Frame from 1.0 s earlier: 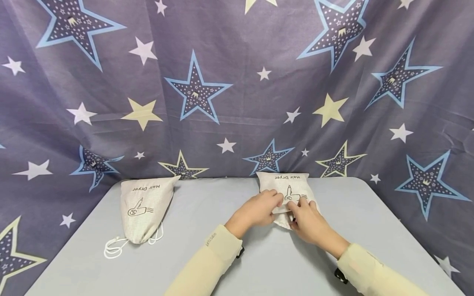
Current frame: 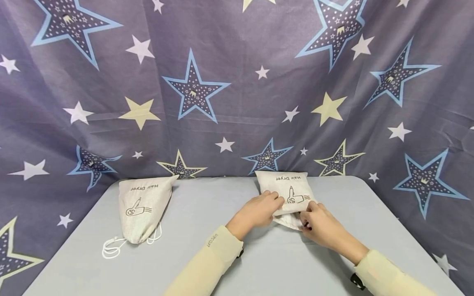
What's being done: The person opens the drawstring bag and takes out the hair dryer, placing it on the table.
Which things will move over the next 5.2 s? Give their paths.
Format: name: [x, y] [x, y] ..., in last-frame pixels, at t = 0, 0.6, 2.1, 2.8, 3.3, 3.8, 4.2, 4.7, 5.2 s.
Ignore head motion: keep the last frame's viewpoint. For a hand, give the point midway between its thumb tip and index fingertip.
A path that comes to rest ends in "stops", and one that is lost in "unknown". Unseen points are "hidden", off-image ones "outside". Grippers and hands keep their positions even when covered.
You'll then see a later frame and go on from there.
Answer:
beige drawstring bag: [286, 197] [287, 201] [288, 201] [288, 205] [288, 206] [288, 206] [286, 207] [285, 208] [280, 208]
left hand: [267, 210] [273, 218] [263, 191] [253, 192] [253, 194] [252, 200] [247, 205] [244, 207] [237, 205]
right hand: [298, 227] [313, 229] [308, 220] [312, 220] [311, 214] stops

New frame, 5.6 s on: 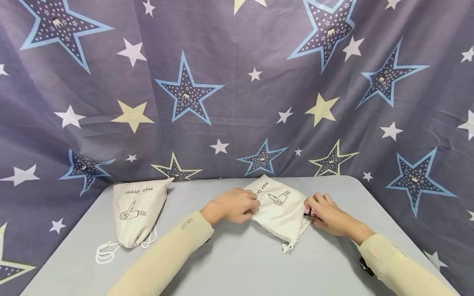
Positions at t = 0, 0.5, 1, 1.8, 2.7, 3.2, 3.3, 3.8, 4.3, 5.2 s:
beige drawstring bag: [277, 209] [269, 210] [264, 213] [261, 217] [259, 212] [256, 214] [255, 213] [253, 214] stops
pink hair dryer: [308, 212] [304, 210] [302, 207] [298, 208] [301, 201] [298, 201] [299, 200] [296, 201] [292, 195] [290, 195]
left hand: [244, 210] [253, 195] [258, 189] [253, 189] [244, 187] [255, 188] [254, 189] [248, 189] [242, 190] [251, 187]
right hand: [305, 214] [300, 210] [298, 206] [294, 208] [302, 205] stops

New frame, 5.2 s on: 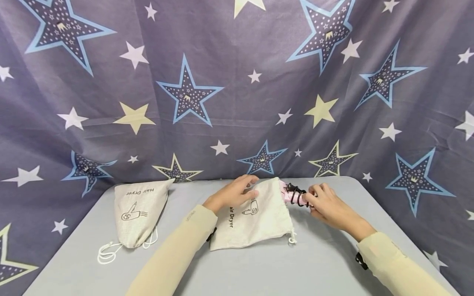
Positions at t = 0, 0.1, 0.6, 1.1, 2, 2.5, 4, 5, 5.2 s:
beige drawstring bag: [251, 215] [251, 216] [250, 217] [250, 216] [248, 218] [251, 218] [241, 212] stops
pink hair dryer: [290, 195] [290, 195] [289, 196] [289, 196] [290, 191] [290, 190] [293, 194] [310, 186] [311, 185]
left hand: [251, 188] [253, 187] [254, 189] [252, 191] [241, 192] [250, 196] [249, 216] [258, 224] [261, 226]
right hand: [302, 205] [302, 204] [301, 204] [300, 205] [308, 202] [307, 201] [313, 201] [331, 197] [332, 196]

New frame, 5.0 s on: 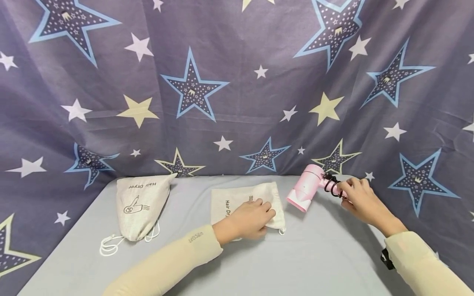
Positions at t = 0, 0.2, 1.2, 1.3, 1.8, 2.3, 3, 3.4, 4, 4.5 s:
pink hair dryer: [313, 184] [314, 183] [325, 179] [324, 179] [326, 179] [330, 179] stops
left hand: [260, 221] [263, 223] [266, 231] [267, 231] [267, 232] [267, 231] [267, 231] [267, 228] stops
right hand: [334, 195] [335, 195] [335, 190] [335, 190] [336, 194] [336, 194] [337, 195] [336, 193] [326, 190] [305, 188]

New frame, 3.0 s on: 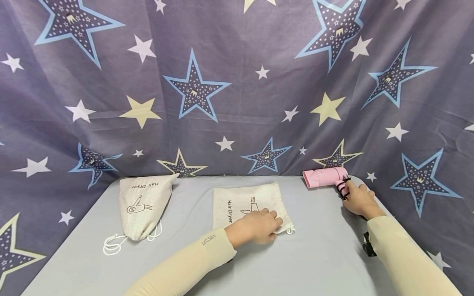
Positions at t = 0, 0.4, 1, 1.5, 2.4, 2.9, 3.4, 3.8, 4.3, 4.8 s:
beige drawstring bag: [248, 210] [248, 211] [249, 211] [251, 212] [254, 214] [256, 214] [256, 214] [258, 214] [264, 209] [275, 205]
left hand: [269, 231] [269, 228] [270, 227] [272, 229] [274, 234] [271, 239] [267, 238] [267, 237] [270, 233] [277, 227]
right hand: [339, 195] [337, 193] [328, 190] [307, 188] [274, 187] [266, 192] [272, 192] [278, 193] [289, 193] [301, 194]

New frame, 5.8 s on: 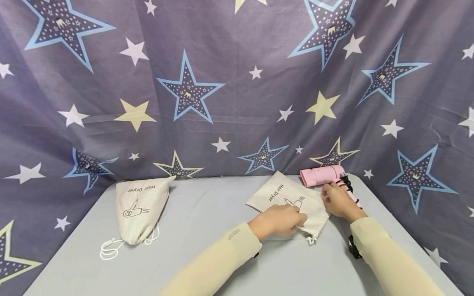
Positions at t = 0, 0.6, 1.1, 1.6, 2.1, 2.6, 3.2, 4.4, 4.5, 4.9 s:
left hand: [289, 225] [291, 228] [290, 230] [280, 225] [235, 202] [178, 182] [149, 186] [145, 196] stops

